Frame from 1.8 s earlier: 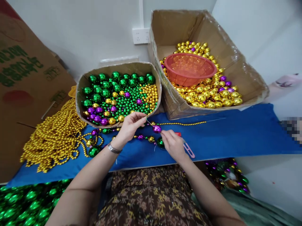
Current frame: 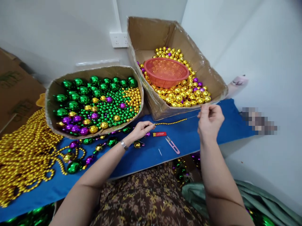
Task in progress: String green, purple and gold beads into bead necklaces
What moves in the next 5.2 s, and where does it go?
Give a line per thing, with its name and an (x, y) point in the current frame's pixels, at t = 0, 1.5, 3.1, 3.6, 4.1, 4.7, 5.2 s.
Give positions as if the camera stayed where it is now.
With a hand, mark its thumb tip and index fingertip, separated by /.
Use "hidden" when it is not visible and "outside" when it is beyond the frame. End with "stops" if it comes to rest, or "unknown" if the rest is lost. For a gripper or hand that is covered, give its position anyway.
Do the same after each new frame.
green, purple and gold bead necklace: (113, 142) (116, 140) (110, 150) (112, 151) (112, 145) (109, 146) (108, 146)
long white thread: hidden hidden hidden hidden (194, 119) (185, 120) (179, 122)
left hand: (155, 126)/(155, 129) (147, 120)/(148, 124) (151, 128)/(150, 132) (156, 136)/(155, 138) (152, 130)/(154, 132) (148, 131)/(151, 130) (144, 131)/(148, 124)
right hand: (207, 104)/(202, 107) (172, 125)/(171, 125) unknown

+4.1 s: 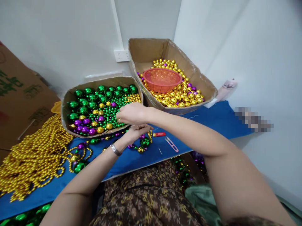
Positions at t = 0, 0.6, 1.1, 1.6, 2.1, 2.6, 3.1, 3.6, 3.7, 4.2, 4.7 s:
green, purple and gold bead necklace: (117, 138) (115, 140) (114, 139) (112, 138) (113, 139) (112, 139) (113, 142) (111, 142) (111, 142) (122, 132) (110, 133)
long white thread: (189, 118) (183, 120) (176, 122) stops
left hand: (151, 126)/(153, 129) (146, 127)/(149, 127) (144, 127)/(147, 121) (141, 129)/(150, 121) (143, 129)/(148, 121) (142, 129)/(147, 123) (131, 129)/(131, 135) (133, 126)/(135, 130) (134, 125)/(135, 130) (128, 88)/(129, 97) outside/(75, 32)
right hand: (120, 119)/(124, 121) (153, 124)/(153, 128) (150, 135)/(149, 139) (144, 130)/(142, 135) (147, 133)/(147, 135) (144, 132)/(144, 135) (145, 131)/(147, 135) (147, 128)/(148, 130) (148, 127)/(149, 130) (144, 105)/(151, 112) (117, 56)/(146, 70)

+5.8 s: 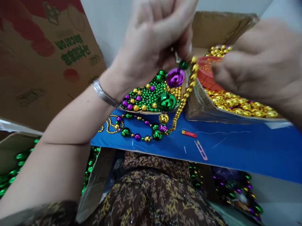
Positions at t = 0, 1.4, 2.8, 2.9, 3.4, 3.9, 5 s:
green, purple and gold bead necklace: (161, 121) (160, 131) (156, 136) (156, 135) stops
left hand: (184, 17)/(180, 43) (182, 108)/(172, 113) (165, 116)/(163, 121) (166, 117)/(165, 119) (164, 119)/(164, 117) (163, 117)/(165, 119) (157, 104)/(157, 113)
right hand: (211, 64)/(238, 78) (177, 109)/(178, 101) (176, 115)/(174, 119) (175, 115)/(173, 118) (170, 114)/(169, 117) (170, 117)/(169, 121) (186, 111)/(184, 117)

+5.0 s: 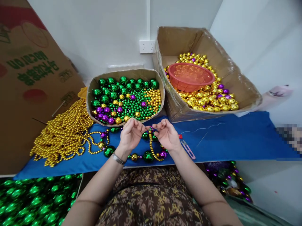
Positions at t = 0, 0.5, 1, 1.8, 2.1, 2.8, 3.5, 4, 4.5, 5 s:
green, purple and gold bead necklace: (139, 148) (140, 149) (141, 149) (140, 149) (140, 149) (141, 150) (142, 149) (140, 150) (141, 151) (146, 148)
left hand: (135, 118)/(136, 126) (140, 126)/(140, 133) (150, 131)/(150, 134) (146, 128)/(148, 129) (147, 130)/(148, 129) (146, 130)/(147, 129) (144, 129)/(142, 133) (144, 131)/(143, 136) (158, 139)/(160, 128) (156, 139)/(159, 133)
right hand: (164, 119)/(164, 125) (158, 127)/(161, 133) (148, 125)/(148, 127) (150, 134)/(146, 134) (144, 135)/(145, 131) (150, 134)/(152, 135) (167, 122)/(168, 127) (151, 136)/(151, 134) (161, 120)/(159, 126) (180, 134)/(181, 133)

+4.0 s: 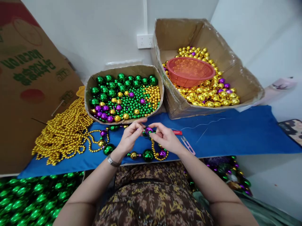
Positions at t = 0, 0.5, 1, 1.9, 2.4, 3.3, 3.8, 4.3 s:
green, purple and gold bead necklace: (139, 148) (139, 148) (145, 145) (140, 147) stops
pink thread snips: (188, 146) (189, 146) (190, 145) (164, 134) (177, 138) (178, 142) stops
red lighter: (177, 132) (177, 132) (177, 132) (177, 132) (177, 132) (169, 132) (163, 125) (163, 126)
long white thread: (198, 125) (198, 125) (194, 125) (191, 127) (190, 128) (191, 127) stops
left hand: (143, 128)/(142, 133) (156, 136)/(159, 125) (155, 136)/(158, 130) (154, 137)/(157, 125) (150, 133)/(151, 120) (152, 133)/(153, 118) (155, 135)/(156, 119) (156, 135)/(157, 119)
right hand: (150, 133)/(150, 131) (159, 117)/(157, 123) (180, 131)/(180, 130) (161, 134)/(158, 135) (173, 139)/(173, 136) (166, 135)/(164, 132) (158, 124)/(161, 130) (157, 126)/(160, 129)

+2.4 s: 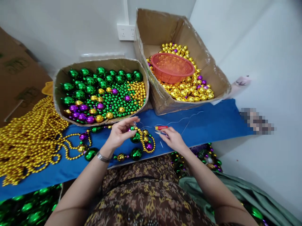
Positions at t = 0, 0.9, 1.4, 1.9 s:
red lighter: (161, 128) (155, 129) (149, 122) (149, 123)
left hand: (136, 132)/(136, 118) (138, 132)/(138, 116) (142, 133)/(142, 117) (142, 133)/(143, 117)
right hand: (160, 134)/(159, 132) (153, 132)/(150, 129) (144, 122)/(148, 127) (143, 123)/(147, 127)

